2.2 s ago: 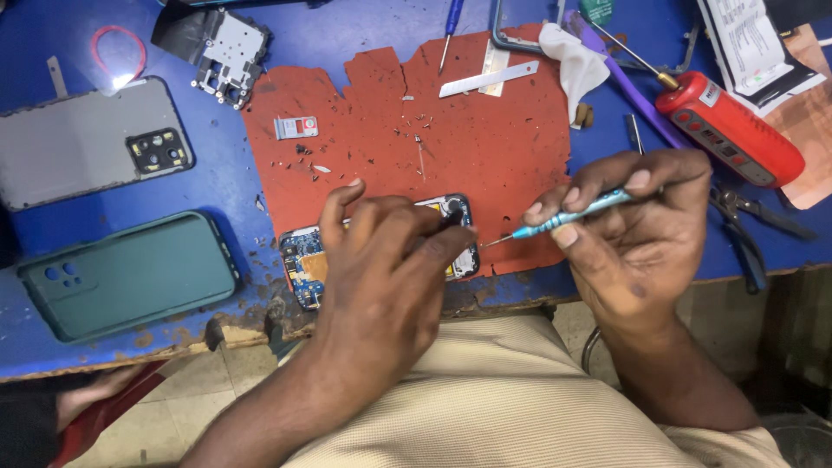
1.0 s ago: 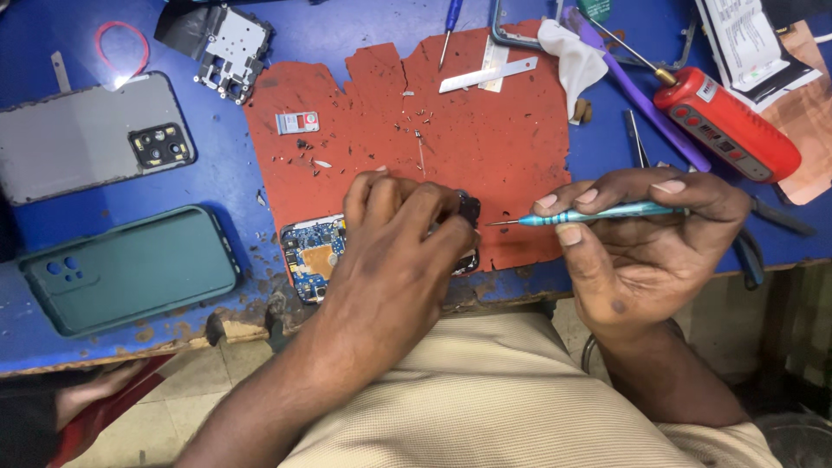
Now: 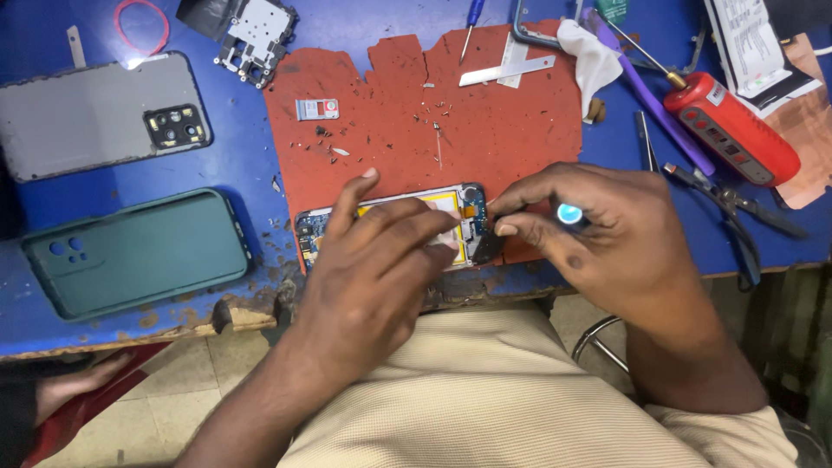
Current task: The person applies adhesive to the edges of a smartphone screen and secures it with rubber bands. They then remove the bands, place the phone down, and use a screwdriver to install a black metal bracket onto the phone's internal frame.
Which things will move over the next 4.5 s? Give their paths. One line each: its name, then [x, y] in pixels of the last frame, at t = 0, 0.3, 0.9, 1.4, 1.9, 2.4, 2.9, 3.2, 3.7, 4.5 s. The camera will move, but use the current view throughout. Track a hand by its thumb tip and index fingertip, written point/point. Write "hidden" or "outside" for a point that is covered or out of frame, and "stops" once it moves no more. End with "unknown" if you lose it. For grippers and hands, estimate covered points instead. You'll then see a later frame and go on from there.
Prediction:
teal precision screwdriver: [569, 214] [529, 216] [524, 215] [529, 212] [509, 217] [571, 226] [668, 241] [627, 254] [579, 271] [549, 264]
small black speaker cover: [489, 237] [478, 233] [477, 232] [479, 232] [477, 230] [476, 231] [477, 224] stops
left hand: [421, 265]/[440, 250] [440, 275]/[450, 263] [444, 273]/[448, 264] [440, 273]/[447, 268] [439, 274]/[447, 266] [439, 271]/[450, 259] [440, 263]/[443, 252] [470, 261]/[451, 250] [469, 256]/[450, 249] [463, 257]/[451, 249]
right hand: [504, 219]/[500, 205] [483, 228]/[474, 196] [476, 227]/[473, 196] [487, 221]/[476, 201] [471, 240]/[461, 201] [492, 245]/[466, 202] [581, 215]/[562, 181] [667, 271]/[609, 250] [538, 276]/[608, 247] [520, 274]/[579, 218]

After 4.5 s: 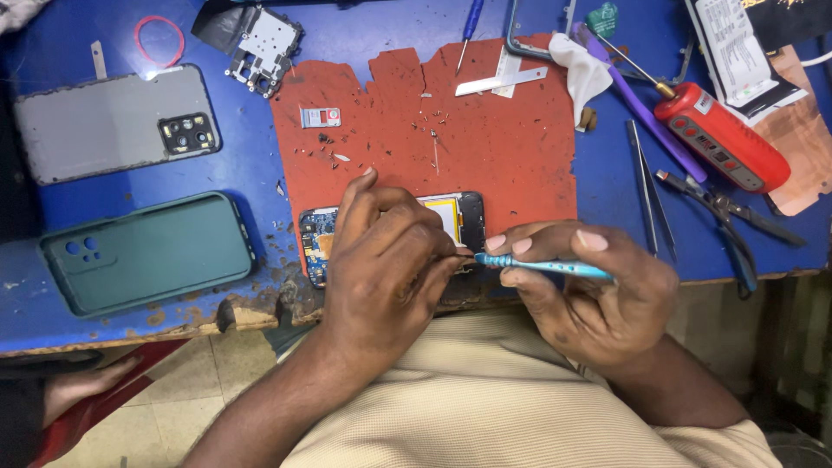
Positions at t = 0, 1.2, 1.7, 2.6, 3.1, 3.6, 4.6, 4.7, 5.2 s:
teal precision screwdriver: [541, 265] [626, 216] [549, 242] [486, 235] [486, 236] [487, 229] [540, 87] [535, 88] [599, 186]
left hand: [459, 261]/[448, 252] [466, 282]/[476, 248] [453, 285]/[469, 255] [461, 282]/[471, 255] [461, 281]/[471, 254] [465, 290]/[466, 264] [461, 289]/[472, 251] stops
right hand: [514, 277]/[568, 220] [586, 211]/[716, 183] [529, 251]/[575, 205] [484, 260]/[496, 232] [490, 258]/[510, 235] [491, 256]/[504, 226] [516, 106]/[568, 66] [512, 107]/[562, 66] [562, 188]/[635, 175]

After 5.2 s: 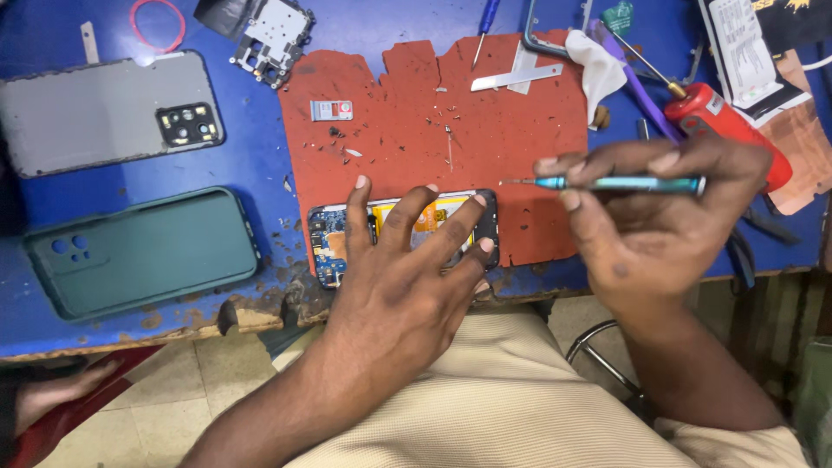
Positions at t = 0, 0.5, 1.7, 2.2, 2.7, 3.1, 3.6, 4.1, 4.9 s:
teal precision screwdriver: [611, 183] [587, 207] [573, 216] [555, 197] [546, 193] [522, 206] [515, 253] [557, 220] [591, 243]
opened smartphone with exposed battery: [404, 238] [402, 238] [403, 239] [403, 239] [404, 239] [404, 238] [409, 240] [451, 224] [452, 224]
left hand: [472, 288]/[478, 252] [471, 286]/[479, 254] [474, 288]/[478, 255] [475, 285]/[479, 255] [459, 283]/[477, 255] [453, 286]/[477, 250] [348, 255]/[344, 223] [247, 111]/[236, 89] outside
right hand: [573, 185]/[649, 173] [554, 212]/[628, 192] [543, 219]/[589, 206] [512, 225]/[530, 193] [515, 214]/[529, 178] [510, 217]/[534, 182] [486, 281]/[489, 206] [510, 263]/[516, 177] [537, 198]/[554, 185]

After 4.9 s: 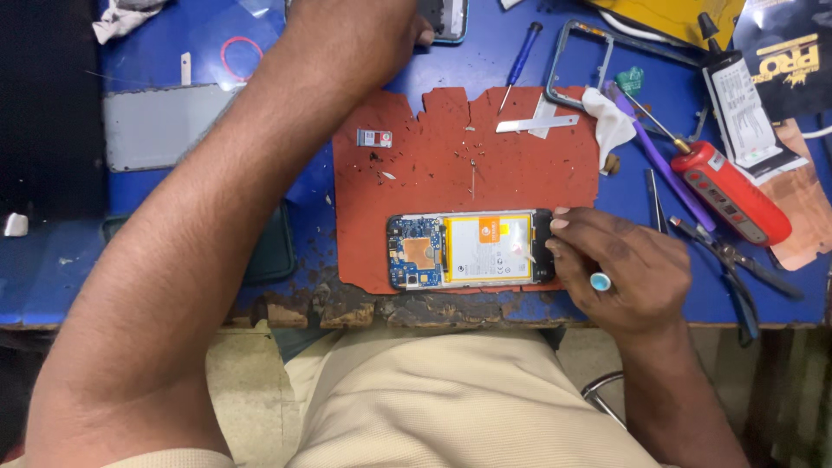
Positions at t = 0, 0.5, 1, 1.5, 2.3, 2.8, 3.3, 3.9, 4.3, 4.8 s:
teal precision screwdriver: [599, 281] [658, 301] [560, 300] [480, 295] [477, 309] [463, 319] [460, 323] [526, 298] [466, 307] [639, 210]
black motherboard cover bracket: [430, 16] [369, 131] [484, 246] [427, 252] [427, 253] [421, 251] [424, 252] stops
left hand: [427, 20]/[407, 15] [340, 148]/[301, 128] [406, 285]/[399, 264] [364, 263]/[359, 255] [405, 285]/[410, 218] [409, 289]/[385, 212] [419, 296]/[408, 220] [417, 294]/[418, 221] [418, 294]/[418, 213] [420, 293]/[416, 208]
right hand: [551, 235]/[567, 224] [576, 236]/[601, 226] [488, 284]/[506, 229] [450, 297]/[438, 245] [453, 296]/[436, 266] [458, 304]/[430, 267] [475, 305]/[438, 275] [483, 261]/[484, 233] [442, 300]/[439, 235] [649, 225]/[619, 211]

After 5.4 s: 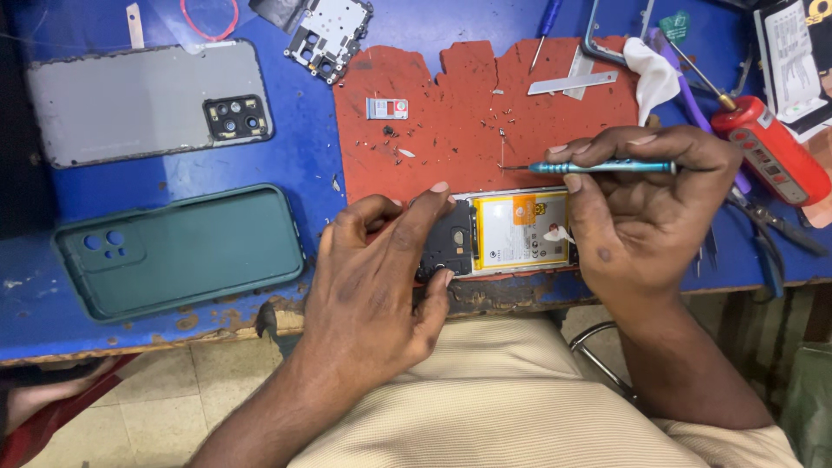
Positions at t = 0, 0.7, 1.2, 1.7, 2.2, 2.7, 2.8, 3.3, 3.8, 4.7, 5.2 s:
teal precision screwdriver: [595, 166] [567, 182] [565, 181] [563, 179] [567, 179] [565, 179] [565, 179] [568, 182] [539, 211] [534, 229] [509, 206]
right hand: [580, 175]/[647, 158] [547, 192]/[616, 146] [547, 194]/[613, 150] [546, 190]/[610, 146] [552, 189]/[616, 148] [549, 191]/[613, 150] [549, 191]/[612, 151] [550, 195]/[616, 158] [525, 211]/[570, 182] [490, 226]/[502, 196] [487, 229]/[502, 189]

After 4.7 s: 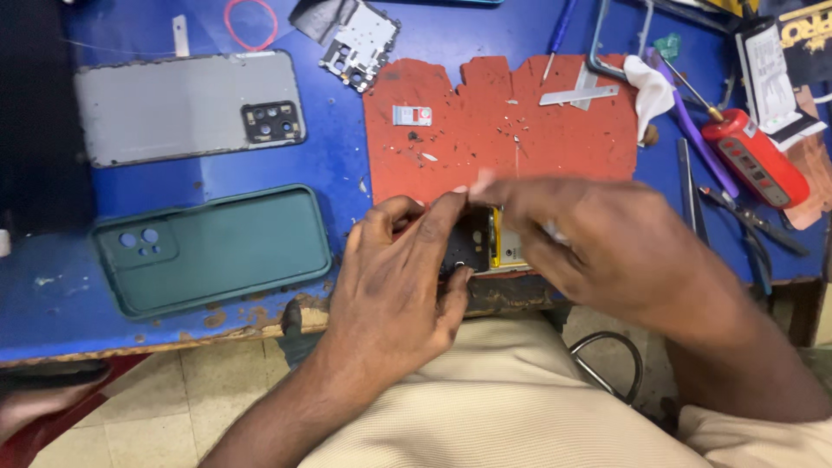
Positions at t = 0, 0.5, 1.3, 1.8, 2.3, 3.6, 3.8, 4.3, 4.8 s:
teal precision screwdriver: [549, 227] [525, 206] [616, 108] [618, 166] [575, 266] [517, 287] [510, 279] [505, 280] [537, 209]
right hand: [506, 226]/[518, 197] [504, 228]/[521, 189] [593, 123]/[659, 92] [585, 171]/[667, 151] [552, 280]/[612, 260] [520, 318]/[551, 295] [508, 310]/[521, 286] [518, 311]/[531, 289] [514, 314]/[519, 289]

